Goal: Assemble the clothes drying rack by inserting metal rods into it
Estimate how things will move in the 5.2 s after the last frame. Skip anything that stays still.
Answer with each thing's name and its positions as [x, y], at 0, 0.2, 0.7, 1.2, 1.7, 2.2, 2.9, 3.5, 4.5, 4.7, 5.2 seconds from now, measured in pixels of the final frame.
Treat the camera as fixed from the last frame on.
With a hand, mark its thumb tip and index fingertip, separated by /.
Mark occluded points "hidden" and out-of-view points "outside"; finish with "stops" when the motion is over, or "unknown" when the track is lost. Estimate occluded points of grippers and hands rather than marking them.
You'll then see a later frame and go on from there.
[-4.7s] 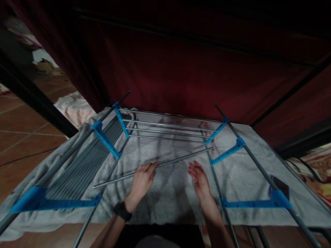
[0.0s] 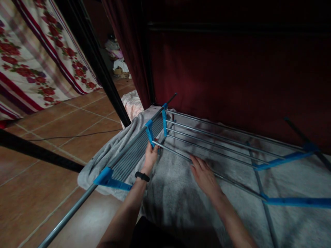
silver metal rod: [199, 165] [199, 165] [199, 171] [200, 170] [200, 170] [201, 170] [202, 172] [203, 172] [201, 168] stops
left hand: [158, 144]/[157, 142] [159, 145]/[157, 143] [159, 150]/[158, 149] [158, 152]/[157, 150] [159, 152]/[159, 151] [160, 152]/[158, 152] [157, 156]/[158, 149] [157, 156]/[158, 150] [159, 150]/[157, 148] stops
right hand: [193, 167]/[188, 157] [182, 159]/[175, 150] [180, 165]/[170, 157] [181, 164]/[172, 156] [182, 164]/[173, 155] [183, 163]/[173, 155] [183, 165]/[173, 158] [178, 164]/[172, 157] [269, 212]/[275, 204] [269, 212]/[275, 204] [267, 207]/[273, 202]

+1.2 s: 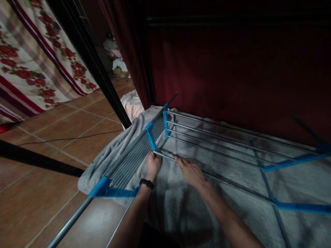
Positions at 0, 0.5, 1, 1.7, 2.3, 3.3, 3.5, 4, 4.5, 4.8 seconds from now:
right hand: [184, 167]/[174, 159] [185, 167]/[175, 157] [186, 166]/[176, 157] [186, 168]/[176, 160] [181, 166]/[175, 159] [279, 217]/[284, 208] [278, 216]/[284, 208] [276, 212]/[282, 206] [276, 211]/[284, 205] [295, 185]/[302, 172]

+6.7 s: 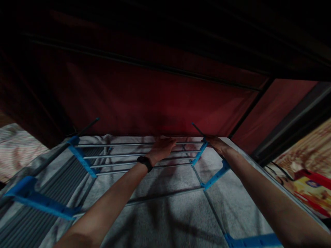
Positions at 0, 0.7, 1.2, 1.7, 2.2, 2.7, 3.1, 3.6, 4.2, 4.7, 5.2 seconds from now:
left hand: [174, 146]/[177, 143] [174, 146]/[178, 144] [174, 146]/[177, 144] [174, 148]/[177, 142] [92, 210]/[96, 198] [71, 211]/[62, 209] [74, 215]/[70, 219] [73, 219]/[68, 222] [71, 223]/[72, 221] [71, 222]/[73, 218] [73, 221]/[73, 218]
right hand: [202, 139]/[202, 137] [201, 137]/[201, 135] [202, 138]/[201, 136] [203, 139]/[203, 139] [199, 140]/[198, 136] [199, 199]/[203, 188] [205, 195]/[206, 183] [205, 193]/[206, 184] [206, 201]/[207, 192] unknown

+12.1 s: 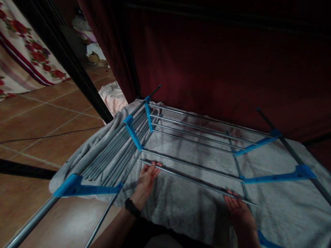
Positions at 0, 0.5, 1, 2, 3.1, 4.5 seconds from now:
silver metal rod: [191, 179] [191, 179] [192, 180] [194, 180] [192, 180] [181, 183]
left hand: [156, 163]/[153, 167] [157, 164]/[153, 167] [157, 164]/[154, 166] [157, 164]/[152, 167] [155, 163]/[154, 165] [178, 181]/[175, 177]
right hand: [231, 203]/[232, 198] [234, 196]/[231, 195] unknown

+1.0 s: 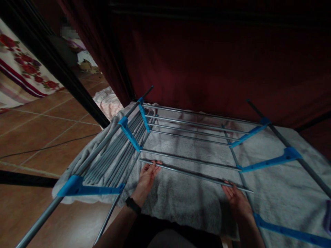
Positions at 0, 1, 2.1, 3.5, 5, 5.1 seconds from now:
silver metal rod: [191, 174] [193, 174] [192, 174] [181, 178] [213, 177] [211, 177]
left hand: [157, 163]/[153, 165] [156, 163]/[152, 166] [154, 162]/[154, 164] [177, 176]/[174, 173] [155, 160]/[152, 159] [154, 158]/[153, 159]

